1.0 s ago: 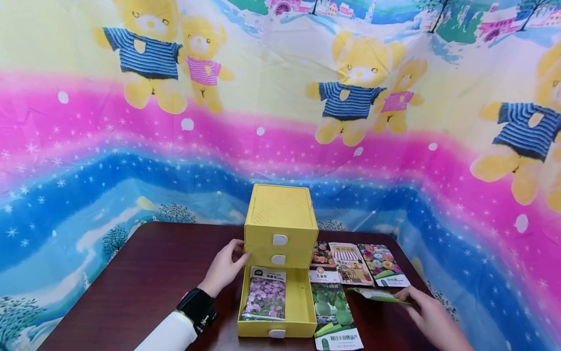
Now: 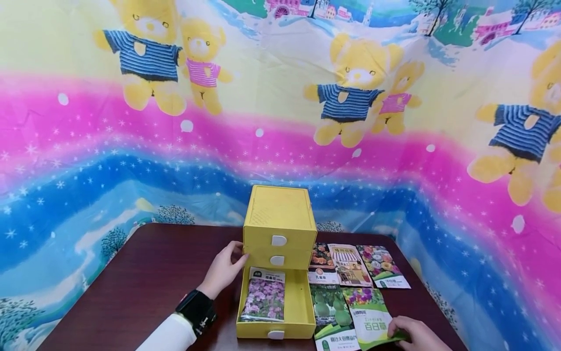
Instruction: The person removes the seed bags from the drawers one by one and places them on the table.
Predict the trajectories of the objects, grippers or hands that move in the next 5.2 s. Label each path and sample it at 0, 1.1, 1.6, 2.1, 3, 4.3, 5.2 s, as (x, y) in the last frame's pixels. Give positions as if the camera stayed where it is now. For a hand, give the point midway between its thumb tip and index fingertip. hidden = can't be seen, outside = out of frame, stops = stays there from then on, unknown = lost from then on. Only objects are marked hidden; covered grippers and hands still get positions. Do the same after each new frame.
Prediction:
right hand: (393, 341) (383, 346) (372, 320) (334, 287) (275, 298) (272, 317) (277, 311)

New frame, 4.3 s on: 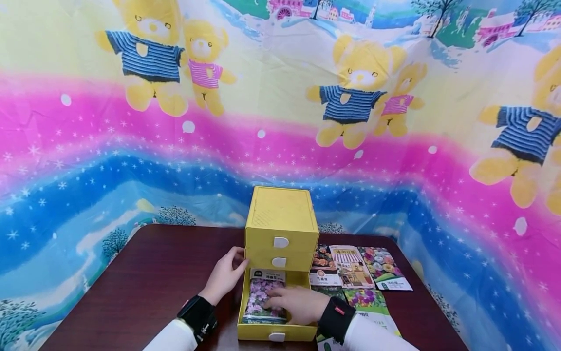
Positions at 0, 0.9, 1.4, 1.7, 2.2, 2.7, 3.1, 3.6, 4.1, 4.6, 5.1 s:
purple flower seed bag: (265, 297) (267, 297) (268, 297) (268, 294) (271, 283) (282, 277) (298, 268) (326, 260) (358, 258) (382, 270) (402, 288)
right hand: (273, 318) (279, 313) (281, 310) (280, 302) (284, 286) (296, 277) (313, 268) (341, 258) (376, 257) (395, 269) (417, 286)

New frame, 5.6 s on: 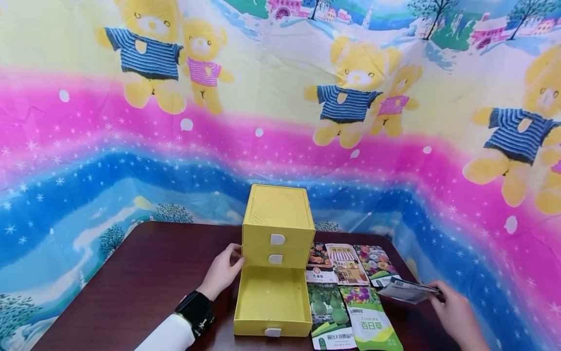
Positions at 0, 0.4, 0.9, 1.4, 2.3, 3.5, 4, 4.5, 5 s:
purple flower seed bag: (408, 292) (411, 294) (413, 302) (408, 312) (406, 314) stops
left hand: (244, 254) (244, 254) (244, 253) (244, 253) (244, 254) (244, 254) (243, 257) (241, 264) (243, 275)
right hand: (428, 294) (433, 298) (439, 310) (430, 327) (424, 339) (416, 332) (411, 325) (374, 289) (314, 281)

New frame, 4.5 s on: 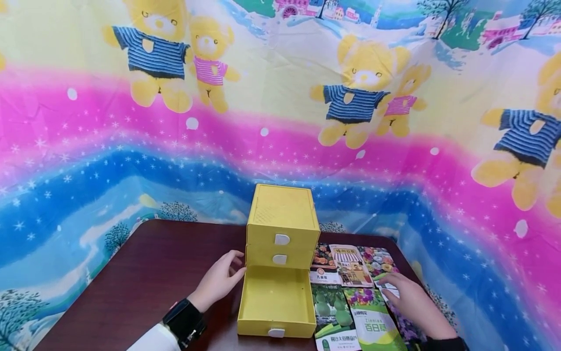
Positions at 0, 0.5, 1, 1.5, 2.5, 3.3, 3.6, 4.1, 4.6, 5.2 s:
yellow drawer with white handle: (277, 307) (277, 307) (277, 307) (277, 307) (278, 307) (278, 296) (278, 290) (277, 285) (277, 279) (277, 275)
left hand: (245, 263) (247, 275) (250, 293) (251, 299) (251, 296) (245, 286) (246, 279) (247, 270) (249, 261) (250, 257)
right hand: (379, 291) (318, 282) (297, 307) (294, 311) (295, 309) (308, 291) (308, 285) (310, 273) (307, 263) (305, 259)

